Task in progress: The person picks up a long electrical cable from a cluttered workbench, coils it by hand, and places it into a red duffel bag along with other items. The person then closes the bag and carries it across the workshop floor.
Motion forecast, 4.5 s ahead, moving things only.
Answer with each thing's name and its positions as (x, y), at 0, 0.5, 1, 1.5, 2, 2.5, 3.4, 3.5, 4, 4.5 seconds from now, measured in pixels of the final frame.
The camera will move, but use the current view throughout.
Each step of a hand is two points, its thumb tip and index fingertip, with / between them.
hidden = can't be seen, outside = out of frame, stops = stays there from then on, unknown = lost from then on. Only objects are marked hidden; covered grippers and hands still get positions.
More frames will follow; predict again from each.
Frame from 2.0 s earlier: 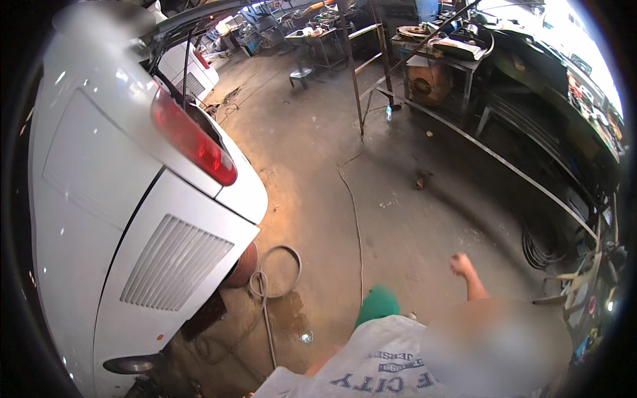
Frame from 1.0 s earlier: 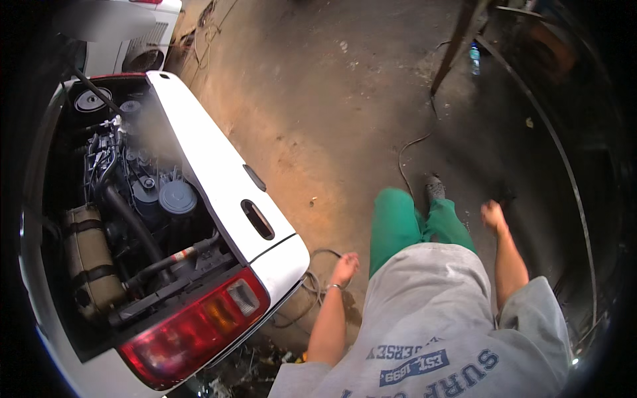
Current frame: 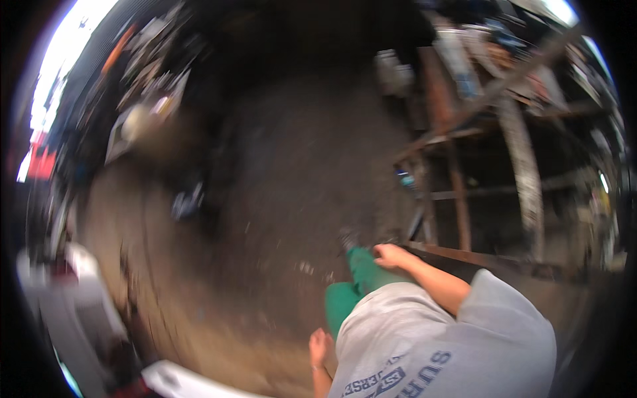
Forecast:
long grey electrical cable with black and yellow plug: outside outside outside outside outside outside (484, 15) (479, 11) outside outside
left hand: (326, 317)/(325, 313) (298, 166)/(298, 168) (295, 79)/(294, 82) (304, 54)/(304, 57) (289, 33)/(287, 39) (308, 20)/(305, 26) (305, 27)/(301, 33) (307, 26)/(304, 32) (336, 2)/(338, 7) outside
right hand: (379, 259)/(377, 251) (365, 177)/(365, 176) (329, 224)/(331, 227) outside outside outside outside outside outside outside

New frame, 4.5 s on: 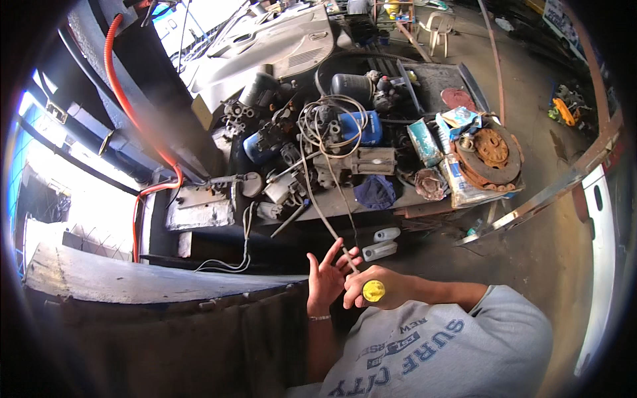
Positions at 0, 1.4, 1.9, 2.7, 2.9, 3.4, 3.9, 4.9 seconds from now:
long grey electrical cable with black and yellow plug: (328, 134) (336, 135) (335, 150) (313, 141) (310, 161) (356, 206) (429, 265) (480, 367)
left hand: (307, 254)/(342, 241) (412, 180)/(422, 174) (342, 168)/(335, 169) (295, 129)/(305, 121) (296, 133)/(312, 126) (352, 183)/(360, 189) (379, 192)/(379, 206) (498, 341)/(497, 338)
right hand: (352, 309)/(348, 306) (446, 173)/(427, 160) (445, 186)/(426, 193) (433, 217)/(430, 228) (454, 227)/(451, 238) (568, 279)/(560, 275) unknown

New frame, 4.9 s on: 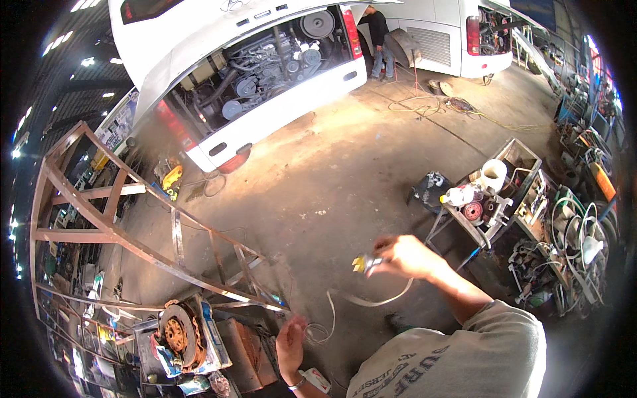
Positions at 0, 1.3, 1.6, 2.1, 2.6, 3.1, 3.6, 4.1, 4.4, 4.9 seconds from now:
long grey electrical cable with black and yellow plug: (348, 298) (351, 359) (305, 329) (291, 351) (295, 353) (308, 375) (277, 374) (236, 389) (284, 369) (311, 372)
left hand: (295, 325)/(299, 319) outside (253, 368)/(248, 357) (287, 356)/(309, 357) (293, 380)/(318, 393) (294, 379)/(314, 388) outside outside (253, 365)/(276, 371) (308, 378)/(321, 388)
right hand: (370, 276)/(377, 262) (391, 286)/(387, 284) (347, 337)/(336, 329) (290, 337)/(283, 331) (288, 262)/(287, 253) (326, 363)/(319, 361) (339, 367)/(340, 355) (352, 341)/(353, 337) (337, 379)/(323, 381) (325, 373)/(297, 361)

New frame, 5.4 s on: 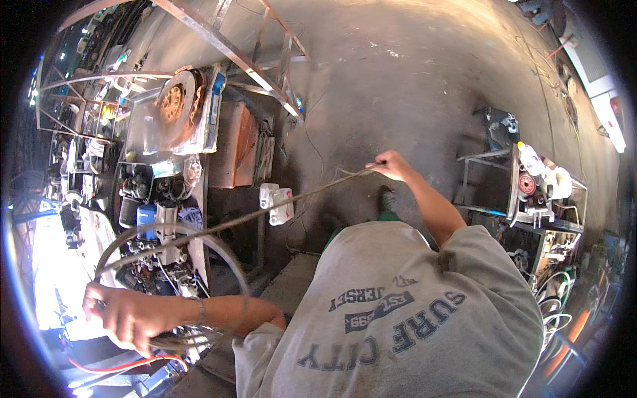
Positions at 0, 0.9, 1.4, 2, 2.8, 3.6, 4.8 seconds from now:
long grey electrical cable with black and yellow plug: (194, 237) (258, 176) (291, 189) (309, 212) (287, 228) (270, 233) (266, 212)
left hand: (95, 314)/(93, 317) (243, 170)/(263, 170) (255, 209)/(266, 243) (244, 194)/(247, 236) (218, 210)/(227, 229) (197, 257)/(209, 300) (204, 204)/(215, 232)
right hand: (367, 165)/(384, 165) (338, 239)/(337, 227) (319, 83)/(325, 79) (321, 181)/(288, 142) (301, 184)/(309, 186) (295, 191)/(314, 213) (413, 257)/(403, 235)

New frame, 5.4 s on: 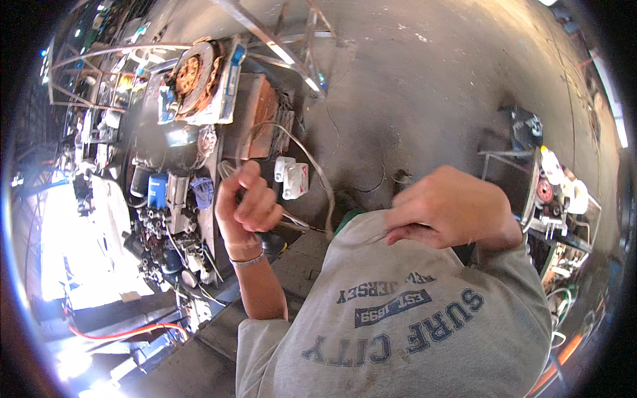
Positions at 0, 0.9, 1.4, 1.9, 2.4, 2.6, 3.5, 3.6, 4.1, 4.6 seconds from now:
long grey electrical cable with black and yellow plug: (279, 184) (320, 215) (249, 233) (232, 211) (302, 193) (318, 208) (309, 201) (298, 205) (306, 193) (224, 236)
left hand: (233, 171)/(240, 185) (351, 230)/(320, 271) (118, 247)/(152, 278) (157, 179)/(161, 201) (261, 195)/(275, 252) (274, 216)/(258, 264) (239, 171)/(239, 202) (212, 177)/(216, 207) (254, 175)/(251, 204) (101, 256)/(95, 259)
right hand: (398, 239)/(397, 226) (293, 207)/(288, 188) (316, 181)/(332, 173) (395, 197)/(397, 191) (316, 129)/(324, 117) (329, 193)/(303, 126) (318, 192)/(317, 185) (340, 213)/(332, 205) (326, 175)/(329, 161) (368, 170)/(382, 166)

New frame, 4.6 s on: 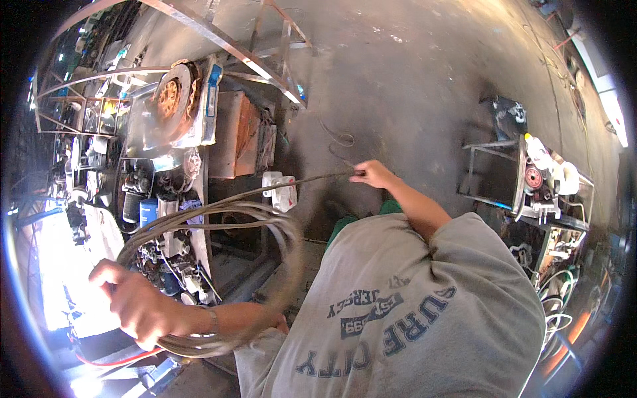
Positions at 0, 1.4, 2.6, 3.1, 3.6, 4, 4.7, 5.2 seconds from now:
long grey electrical cable with black and yellow plug: (214, 259) (295, 213) (329, 206) (318, 200) (336, 221) (296, 224) (294, 203) (282, 214)
left hand: (100, 287)/(95, 291) (268, 230)/(252, 268) (314, 228)/(323, 249) (307, 210)/(305, 243) (351, 229)/(339, 263) (229, 240)/(224, 274) (251, 230)/(233, 269) (210, 236)/(209, 275)
right hand: (351, 178)/(365, 173) (296, 205)/(291, 172) (329, 144)/(340, 155) (330, 160)/(317, 137) (320, 89)/(331, 100) (309, 169)/(303, 159) (317, 190)/(305, 169) (356, 170)/(354, 164)

